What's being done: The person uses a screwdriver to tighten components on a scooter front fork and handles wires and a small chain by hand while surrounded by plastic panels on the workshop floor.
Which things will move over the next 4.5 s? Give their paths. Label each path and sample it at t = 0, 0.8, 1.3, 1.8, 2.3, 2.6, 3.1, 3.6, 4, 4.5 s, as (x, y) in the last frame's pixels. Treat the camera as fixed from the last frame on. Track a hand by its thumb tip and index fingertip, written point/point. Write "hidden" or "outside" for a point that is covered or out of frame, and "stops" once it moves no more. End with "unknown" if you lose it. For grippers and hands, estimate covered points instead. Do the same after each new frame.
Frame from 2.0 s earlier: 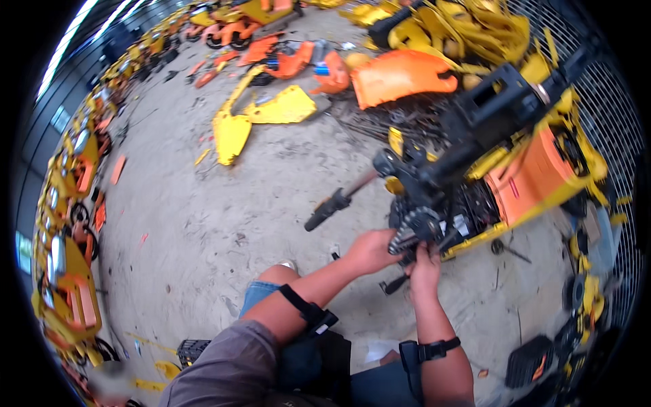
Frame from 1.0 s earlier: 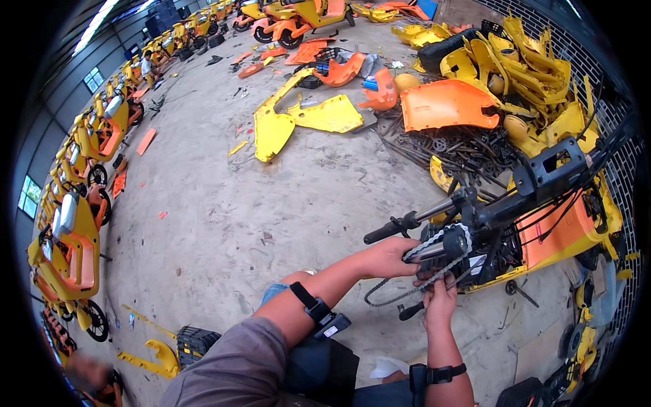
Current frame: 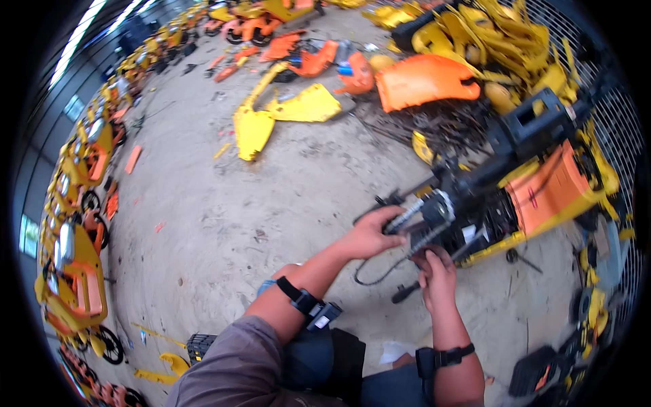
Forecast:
small metal chain loop: (410, 236) (409, 237) (418, 225) (423, 225) (423, 223) (421, 221) (420, 219) (430, 218) stops
black-handled screwdriver: (418, 284) (427, 271) (439, 260) (440, 262) (437, 261) (440, 255) (426, 251) (413, 267) (416, 267) (406, 281)
left hand: (404, 241)/(407, 212) (399, 212)/(400, 213) (398, 202)/(402, 203) (400, 216)/(401, 214) (405, 225)/(402, 216) (405, 225)/(403, 217) (405, 223)/(406, 210) (416, 226)/(414, 212) stops
right hand: (430, 253)/(426, 247) (418, 252)/(407, 245) (426, 242)/(420, 236) (426, 246)/(419, 242) (424, 245)/(418, 242) (430, 237)/(425, 232) (415, 234)/(409, 231) (417, 236)/(411, 233) (419, 238)/(414, 235) (406, 250)/(399, 249)

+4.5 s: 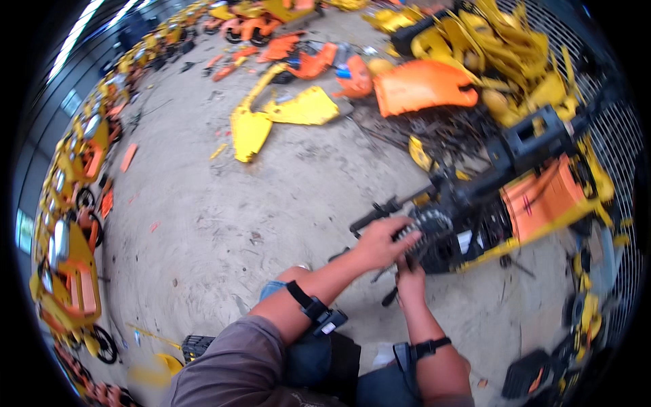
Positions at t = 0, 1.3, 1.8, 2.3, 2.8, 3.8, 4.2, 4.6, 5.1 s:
small metal chain loop: (424, 228) (419, 237) (422, 231) (414, 234) stops
black-handled screwdriver: (401, 286) (398, 284) (418, 271) (430, 263) (431, 261) (423, 266) (415, 267) (398, 268) (386, 263)
left hand: (413, 236)/(408, 227) (408, 238)/(402, 229) (411, 232)/(405, 233) (398, 218)/(403, 230) (393, 210)/(399, 213) (397, 214)/(402, 214) (399, 222)/(404, 220) (402, 222)/(404, 232) (404, 224)/(402, 234)
right hand: (400, 256)/(394, 254) (408, 247)/(403, 246) (432, 241)/(424, 240) (426, 243)/(421, 244) (426, 242)/(420, 244) (422, 243)/(417, 245) (413, 243)/(406, 244) (392, 250)/(384, 250) (384, 260)/(385, 257)

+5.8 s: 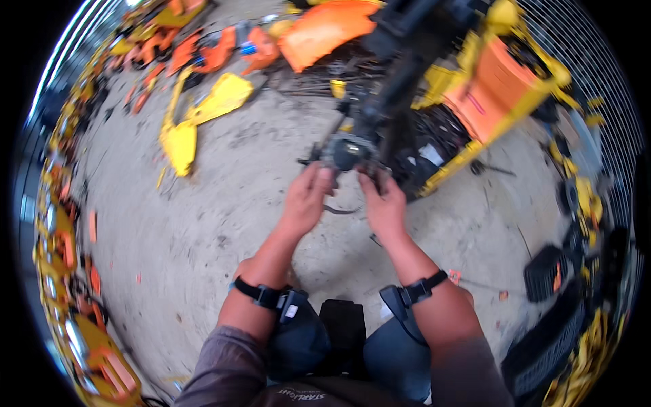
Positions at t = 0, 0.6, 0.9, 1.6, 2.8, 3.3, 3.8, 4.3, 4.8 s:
black-handled screwdriver: (378, 188) (348, 202) (368, 202) (375, 193) (378, 199) (372, 204) (360, 210) (360, 212) (371, 205)
right hand: (360, 178)/(362, 168) (337, 199)/(337, 200) (351, 184)/(348, 181) (360, 175)/(358, 176) (372, 168)/(365, 170) (365, 168)/(357, 174) (346, 192)/(345, 197) (356, 180)/(348, 182) (362, 173)/(357, 179)

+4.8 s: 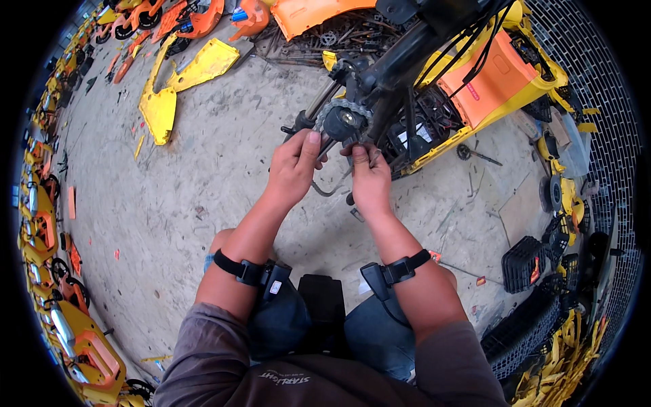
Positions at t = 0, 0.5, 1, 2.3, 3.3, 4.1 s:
black-handled screwdriver: (361, 180) (352, 188) (349, 193) (341, 195) (362, 189) (357, 190)
left hand: (316, 133)/(324, 145) (313, 136)/(323, 146) (314, 134)/(323, 150) (315, 137)/(322, 149) (319, 143)/(310, 128) (330, 149)/(318, 131)
right hand: (354, 146)/(348, 152) (349, 151)/(342, 156) (338, 160)/(337, 157) (326, 169)/(329, 166) (358, 166)/(352, 153) (354, 153)/(351, 149)

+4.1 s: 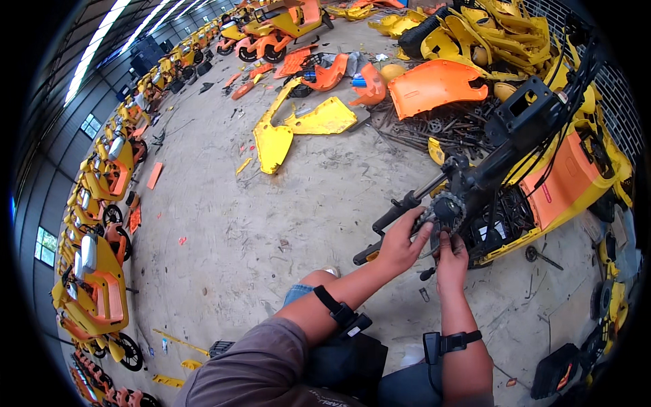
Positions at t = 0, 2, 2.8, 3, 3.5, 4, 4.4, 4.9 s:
small metal chain loop: (441, 218) (454, 258) (485, 240) stops
black-handled screwdriver: (437, 266) (470, 257) (503, 251) (490, 271) (493, 265) (486, 278) (490, 271) (491, 266)
left hand: (429, 226)/(424, 209) (450, 264)/(445, 267) (470, 242)/(471, 235) (472, 243)/(472, 235) (472, 241)/(471, 234) (470, 242)/(468, 236) stops
right hand: (444, 235)/(441, 231) (462, 250)/(462, 254) (502, 243)/(506, 234) (504, 240)/(506, 231) (498, 242)/(497, 228) (496, 246)/(493, 231) (497, 242)/(495, 231) (492, 248)/(493, 237)

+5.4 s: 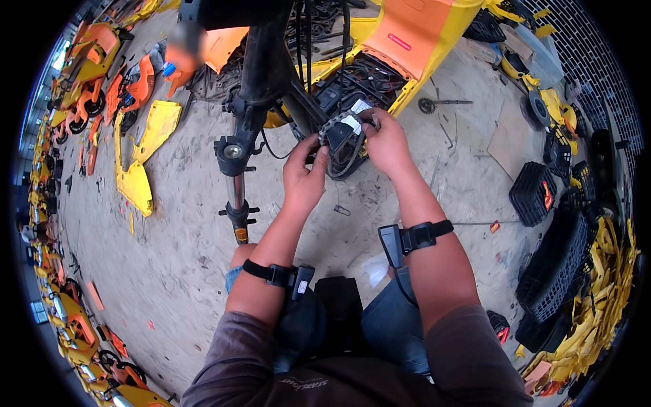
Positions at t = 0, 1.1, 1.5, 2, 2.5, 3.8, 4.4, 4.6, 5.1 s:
small metal chain loop: (344, 136) (342, 149) (338, 164) (322, 182) (312, 185) (275, 166) (278, 166) (278, 164) (282, 156)
black-handled screwdriver: (375, 132) (377, 177) (362, 189) (344, 213) (337, 213) (300, 142) (293, 160) (295, 167) (306, 173)
left hand: (325, 149)/(318, 136) (323, 164)/(319, 150) (323, 173)/(317, 162) (306, 179)/(300, 171) (293, 186)/(288, 179) (265, 158)/(284, 161) (256, 164)/(247, 146) (259, 161)/(262, 150) (276, 162)/(285, 156)
right hand: (367, 126)/(364, 118) (359, 160)/(356, 152) (350, 167)/(345, 158) (328, 196)/(323, 185) (320, 180)/(317, 187) (275, 136)/(288, 153) (269, 157)/(280, 155) (270, 164)/(279, 161) (286, 166)/(290, 162)

